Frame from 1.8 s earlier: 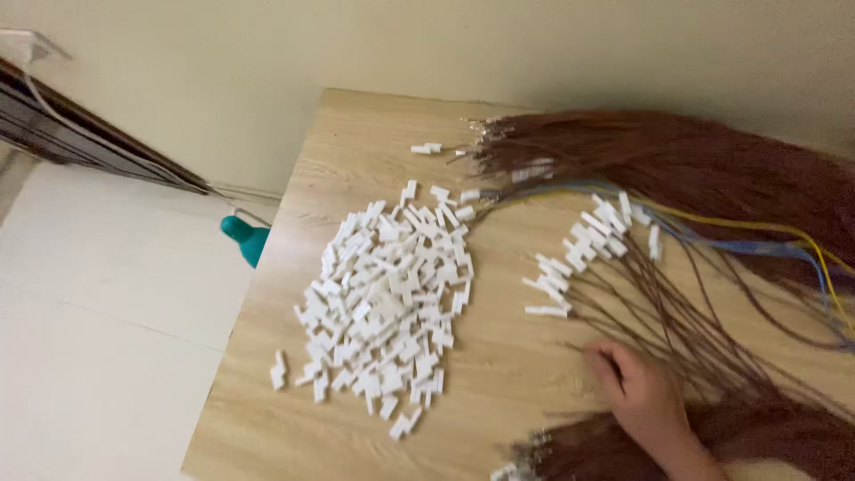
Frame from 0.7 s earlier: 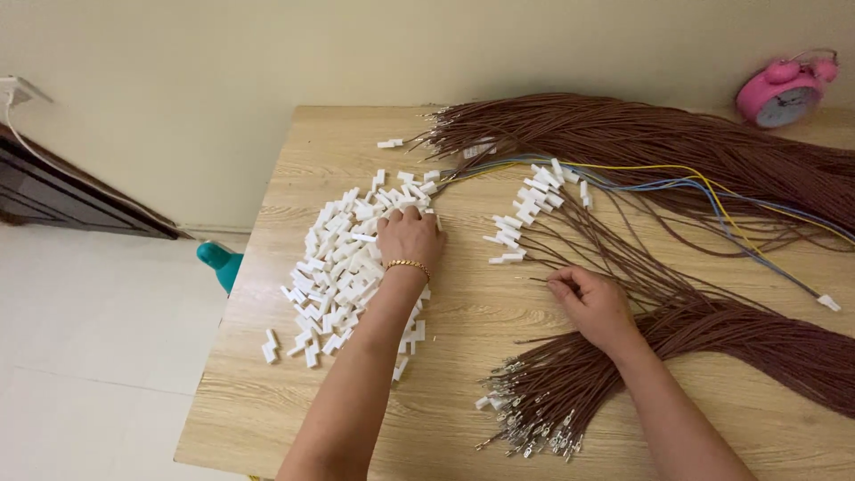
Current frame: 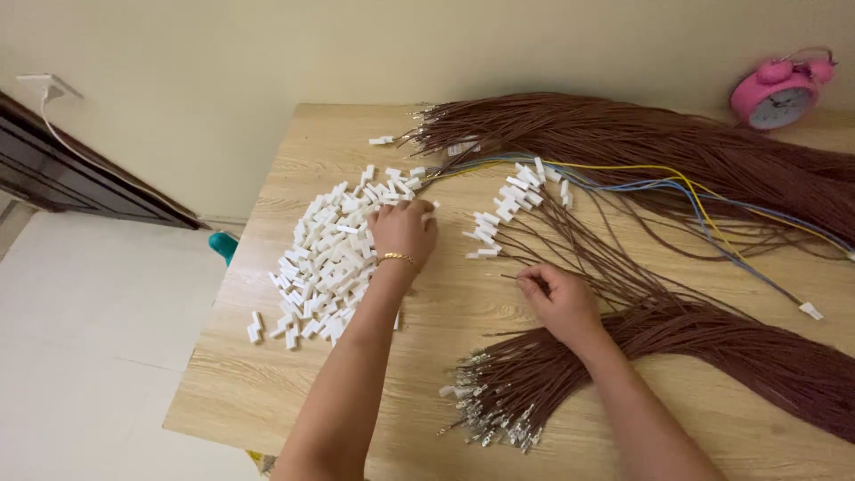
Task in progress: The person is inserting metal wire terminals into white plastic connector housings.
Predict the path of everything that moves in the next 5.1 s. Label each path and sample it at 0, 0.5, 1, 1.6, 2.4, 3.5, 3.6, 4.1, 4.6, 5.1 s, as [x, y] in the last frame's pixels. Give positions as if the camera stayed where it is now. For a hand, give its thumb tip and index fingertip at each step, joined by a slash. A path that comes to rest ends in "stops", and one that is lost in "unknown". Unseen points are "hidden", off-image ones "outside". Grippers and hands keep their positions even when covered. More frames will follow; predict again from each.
white plastic connector housing: [433, 204] [485, 259] [471, 249] [471, 261] [467, 265] [461, 245] stops
white plastic connector housing: hidden hidden hidden hidden hidden hidden hidden hidden [446, 257] [474, 267]
brown wire with metal terminal: [521, 278] [519, 259] [501, 256] [506, 262] [506, 270] [495, 253] stops
brown wire with metal terminal: hidden hidden hidden hidden hidden hidden hidden [482, 322] [494, 307] [515, 260]
left hand: [430, 219]/[427, 210] [459, 255]/[470, 251] [452, 244]/[465, 241] [457, 250]/[470, 246] [461, 261]/[469, 249] [438, 238]/[429, 218] [414, 234]/[405, 219] [407, 231]/[400, 222] [434, 243]/[441, 240] [466, 273]/[474, 258]
right hand: [521, 281]/[524, 276] [516, 264]/[515, 255] [507, 263]/[506, 256] [515, 268]/[516, 263] [509, 275]/[513, 267] [516, 256]/[520, 234] [512, 262]/[519, 234] [482, 321]/[487, 312] [493, 311]/[502, 312] [517, 268]/[518, 260]

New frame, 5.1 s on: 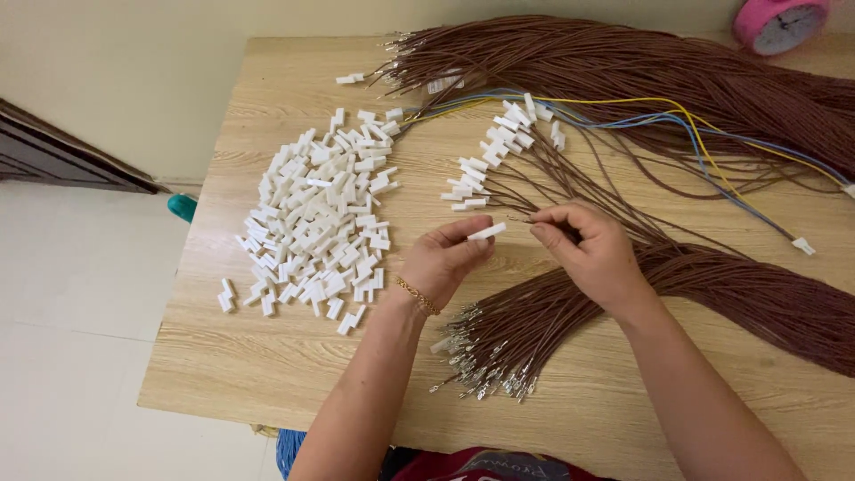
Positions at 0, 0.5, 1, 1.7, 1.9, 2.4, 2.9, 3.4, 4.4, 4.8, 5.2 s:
white plastic connector housing: [486, 232] [509, 235] [468, 216] [480, 220] [484, 222] [488, 223] [489, 225] [489, 227] [493, 187] stops
white plastic connector housing: hidden hidden hidden hidden hidden hidden hidden hidden [440, 208] [446, 211] [458, 215]
brown wire with metal terminal: [532, 222] [523, 224] [518, 241] [521, 238] [522, 238] [517, 235] [516, 237] [516, 240] [526, 204] [526, 204] hidden
brown wire with metal terminal: hidden hidden hidden hidden hidden hidden hidden hidden [493, 299] [510, 246] [510, 235]
left hand: [479, 239]/[486, 222] [500, 248]/[509, 228] [478, 227]/[476, 224] [473, 227]/[473, 220] [478, 228]/[476, 222] [484, 230]/[483, 227] [487, 232]/[484, 229] [490, 234]/[488, 230] [427, 212]/[432, 197] [441, 223]/[444, 203] [454, 223]/[453, 218]
right hand: [535, 231]/[535, 222] [524, 231]/[521, 221] [518, 248]/[521, 239] [520, 244]/[524, 239] [520, 242]/[524, 237] [514, 239]/[520, 236] [513, 240]/[521, 238] [511, 241]/[522, 239] [491, 303]/[501, 297] [514, 254]/[511, 248] [511, 240]/[513, 234]

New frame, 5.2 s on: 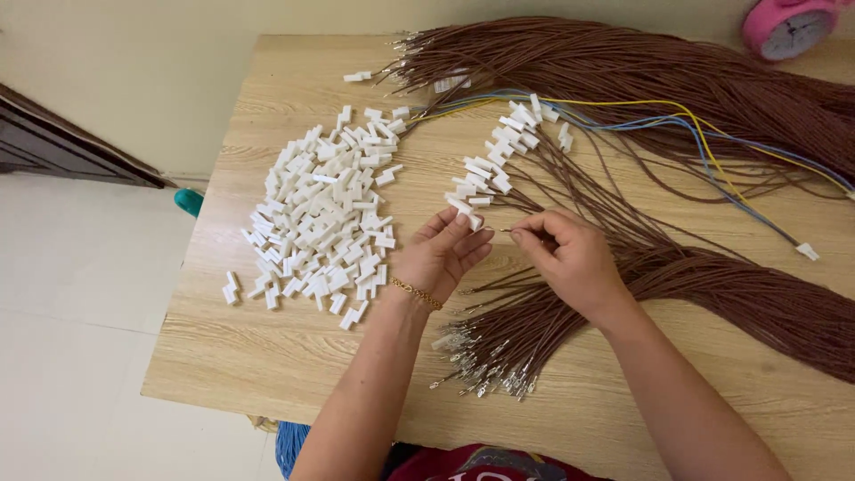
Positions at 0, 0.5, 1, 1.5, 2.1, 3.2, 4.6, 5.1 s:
white plastic connector housing: [464, 211] [469, 214] [474, 216] [475, 216] [479, 219] [481, 217] [470, 201] [470, 201]
left hand: [460, 219]/[459, 213] [464, 221]/[466, 219] [468, 221]/[473, 221] [468, 221]/[473, 223] [466, 222]/[472, 225] [468, 218]/[456, 204] [457, 223]/[459, 204] [461, 217]/[471, 205]

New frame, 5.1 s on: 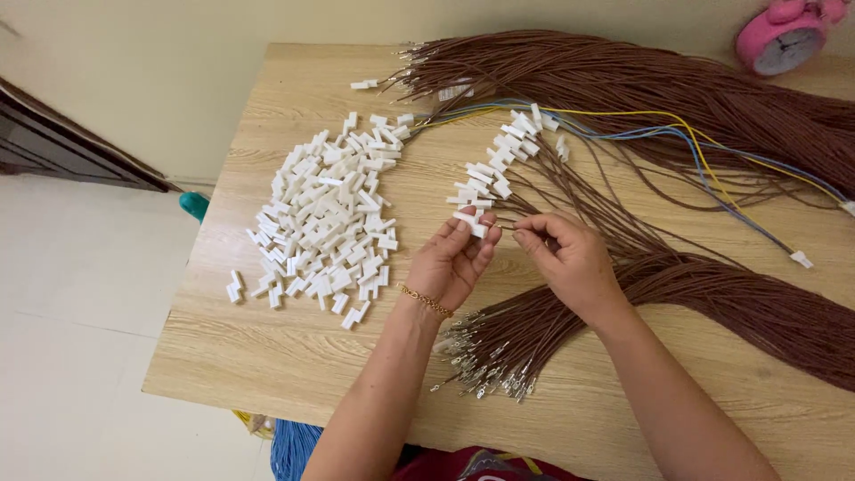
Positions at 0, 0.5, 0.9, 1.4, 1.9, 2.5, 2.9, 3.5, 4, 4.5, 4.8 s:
white plastic connector housing: [470, 223] [473, 221] [478, 223] [487, 226] [463, 223] stops
brown wire with metal terminal: [518, 228] [520, 233] [520, 235] [515, 238] [498, 233] [498, 233] [498, 233] hidden hidden hidden hidden
brown wire with metal terminal: hidden hidden hidden hidden hidden [503, 311] [513, 241] stops
left hand: [462, 223]/[472, 212] [464, 222]/[470, 208] [470, 225]/[474, 212] [481, 230]/[483, 221] [400, 207]/[389, 181] [395, 238]/[388, 225] [420, 214]/[421, 211] [466, 238]/[468, 220] [468, 237]/[474, 215] [472, 232]/[474, 223] [477, 232]/[477, 215]
right hand: [520, 237]/[521, 227] [521, 240]/[526, 234] [518, 240]/[526, 236] [509, 239]/[515, 234] [493, 294]/[492, 276] [506, 314]/[513, 309] [516, 251]/[514, 245] [511, 246]/[511, 237] stops

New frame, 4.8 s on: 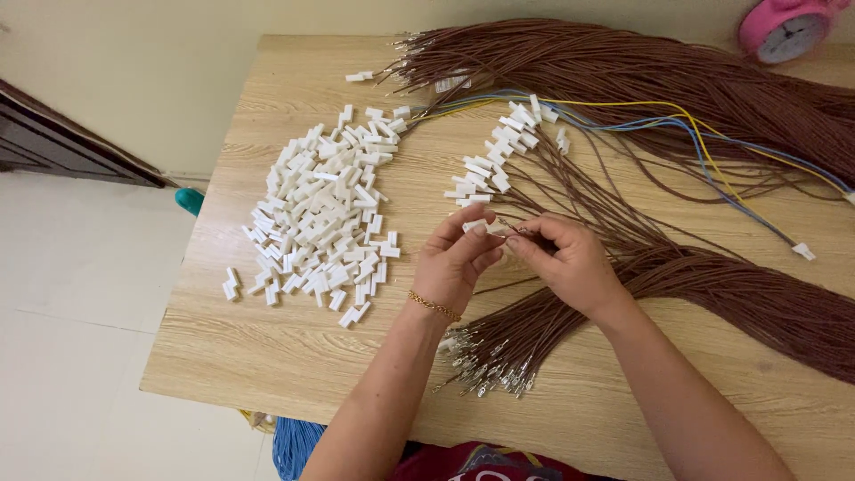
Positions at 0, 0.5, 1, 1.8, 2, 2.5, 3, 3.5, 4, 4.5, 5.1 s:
left hand: [478, 228]/[478, 211] [488, 243]/[491, 219] [475, 237]/[482, 224] [475, 228]/[486, 221] [475, 228]/[487, 221] [473, 228]/[490, 221] [479, 233]/[487, 216] [476, 233]/[483, 220] [477, 233]/[484, 221] [486, 234]/[493, 226] [486, 236]/[488, 232]
right hand: [512, 243]/[510, 235] [506, 243]/[504, 234] [511, 246]/[514, 239] [520, 245]/[533, 241] [519, 246]/[531, 242] [520, 248]/[528, 242] [518, 250]/[530, 244] [519, 255]/[526, 244] [517, 252]/[526, 244] [516, 249]/[524, 240] [511, 249]/[518, 243]

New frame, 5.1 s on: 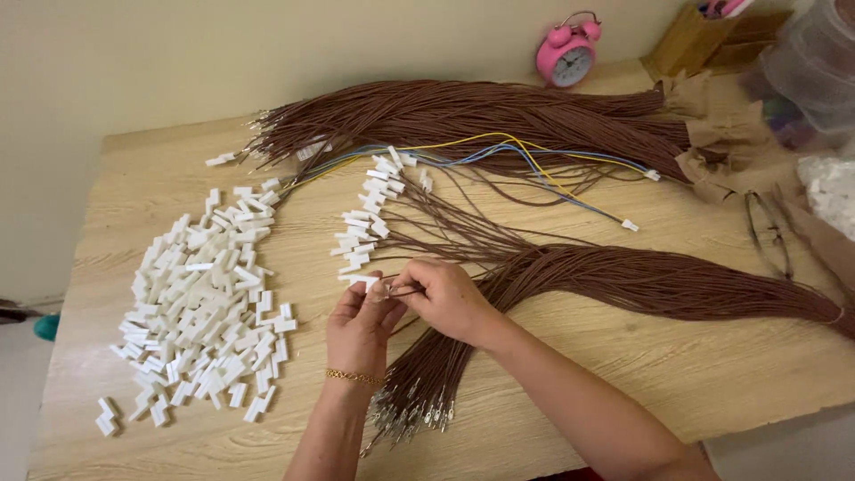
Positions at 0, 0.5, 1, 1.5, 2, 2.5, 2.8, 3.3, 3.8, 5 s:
white plastic connector housing: [366, 281] [370, 279] [349, 286] [349, 286] [349, 286] hidden hidden hidden hidden hidden
white plastic connector housing: hidden hidden hidden hidden [271, 297] [376, 283] [371, 283] [380, 285] stops
brown wire with metal terminal: [398, 294] [402, 289] [382, 283] [382, 283] [382, 283] hidden hidden hidden hidden hidden
brown wire with metal terminal: [405, 285] [407, 281] [433, 230] [404, 270] [404, 273] [397, 276] [402, 272] [401, 271] [406, 274] [400, 278]
left hand: [376, 286]/[378, 282] [376, 280]/[379, 274] [317, 273]/[303, 255] [295, 305]/[283, 301] [284, 284]/[279, 274] [362, 277]/[367, 260] [367, 284]/[357, 254] [380, 296]/[379, 270] [353, 278]/[374, 276] [364, 273]/[377, 272]
right hand: [398, 293]/[404, 286] [398, 287]/[404, 282] [432, 243]/[425, 227] [404, 282]/[406, 273] [406, 277]/[405, 274] [400, 283]/[397, 276] [405, 275]/[404, 269] [404, 276]/[404, 271] [408, 280]/[410, 277] [400, 287]/[404, 285]

